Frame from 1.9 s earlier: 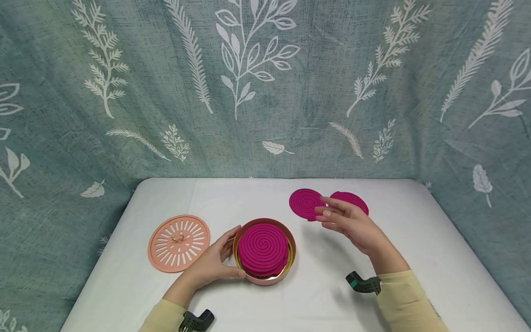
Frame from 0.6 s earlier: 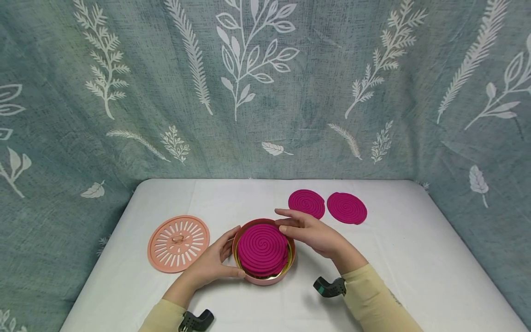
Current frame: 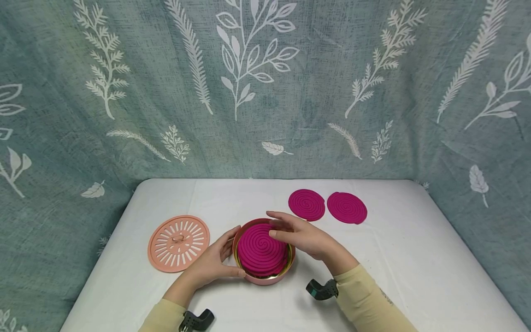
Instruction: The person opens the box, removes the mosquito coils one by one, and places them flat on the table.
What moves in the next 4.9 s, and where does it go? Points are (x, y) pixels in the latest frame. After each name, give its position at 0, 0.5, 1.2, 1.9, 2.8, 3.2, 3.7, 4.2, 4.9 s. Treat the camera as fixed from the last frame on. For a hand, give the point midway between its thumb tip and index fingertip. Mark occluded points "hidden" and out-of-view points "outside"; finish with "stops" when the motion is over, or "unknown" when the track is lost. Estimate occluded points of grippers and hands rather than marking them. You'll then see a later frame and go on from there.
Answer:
magenta spiral mosquito coil: (262, 245) (259, 247) (258, 249) (257, 249) (257, 250) (257, 250) (259, 248) (268, 240) (287, 228)
right hand: (274, 221) (274, 223) (277, 217) (278, 224) (277, 231) (277, 232) (278, 231) (286, 224) (307, 215)

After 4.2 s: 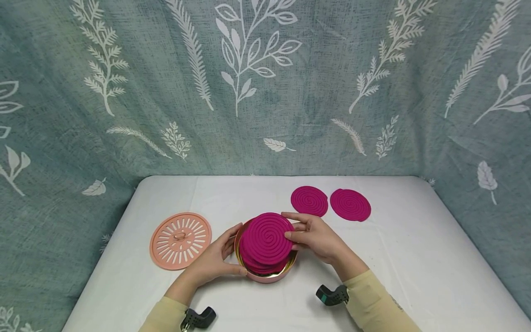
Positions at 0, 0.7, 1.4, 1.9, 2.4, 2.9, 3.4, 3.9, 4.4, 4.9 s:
magenta spiral mosquito coil: (270, 238) (289, 225) (321, 213) (340, 205) (362, 200) (375, 198) (384, 200) (391, 201) (393, 204) (392, 205)
right hand: (289, 222) (310, 213) (343, 206) (360, 201) (382, 198) (395, 198) (404, 200) (409, 202) (411, 204) (414, 205)

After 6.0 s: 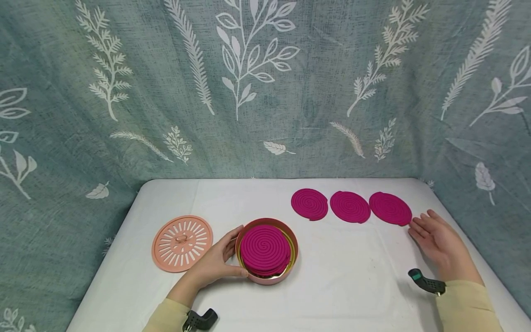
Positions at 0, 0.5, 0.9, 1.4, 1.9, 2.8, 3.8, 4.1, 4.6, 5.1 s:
right hand: (424, 209) (414, 202) (388, 198) (367, 196) (351, 199) (316, 204) (280, 215) (276, 218) (269, 224) (271, 223)

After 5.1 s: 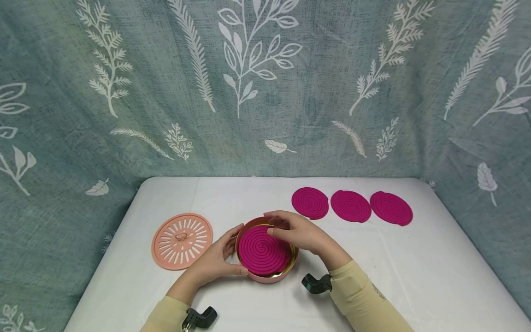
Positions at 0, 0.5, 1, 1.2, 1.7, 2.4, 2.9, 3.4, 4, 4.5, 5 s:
magenta spiral mosquito coil: (264, 249) (263, 249) (262, 248) (262, 248) (264, 250) (265, 251) (265, 250) (265, 246) (269, 237) (275, 236) (286, 234)
right hand: (272, 222) (274, 219) (276, 221) (276, 223) (277, 229) (279, 232) (281, 231) (280, 227) (288, 220) (294, 219) (307, 219)

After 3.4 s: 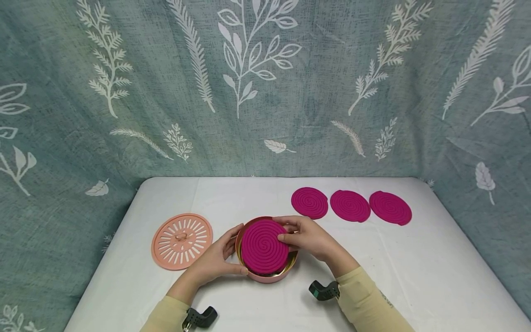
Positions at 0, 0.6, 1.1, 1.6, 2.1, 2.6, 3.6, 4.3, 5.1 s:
magenta spiral mosquito coil: (265, 245) (269, 237) (275, 236) (286, 233) (296, 230) (311, 228) (317, 236) stops
right hand: (280, 227) (287, 220) (294, 219) (306, 218) (318, 219) (334, 219) (338, 226) (338, 228) (339, 231)

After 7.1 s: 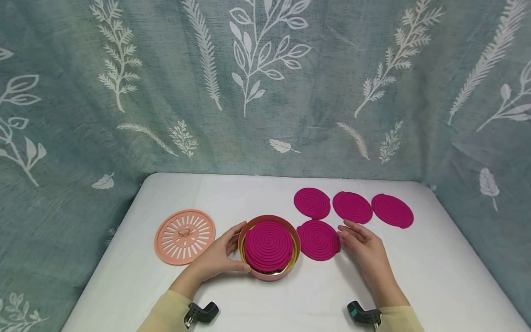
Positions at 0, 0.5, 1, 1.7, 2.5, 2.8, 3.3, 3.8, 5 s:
right hand: (345, 225) (328, 219) (300, 215) (281, 225) (275, 227) (276, 226) (279, 224) (282, 221) (283, 231)

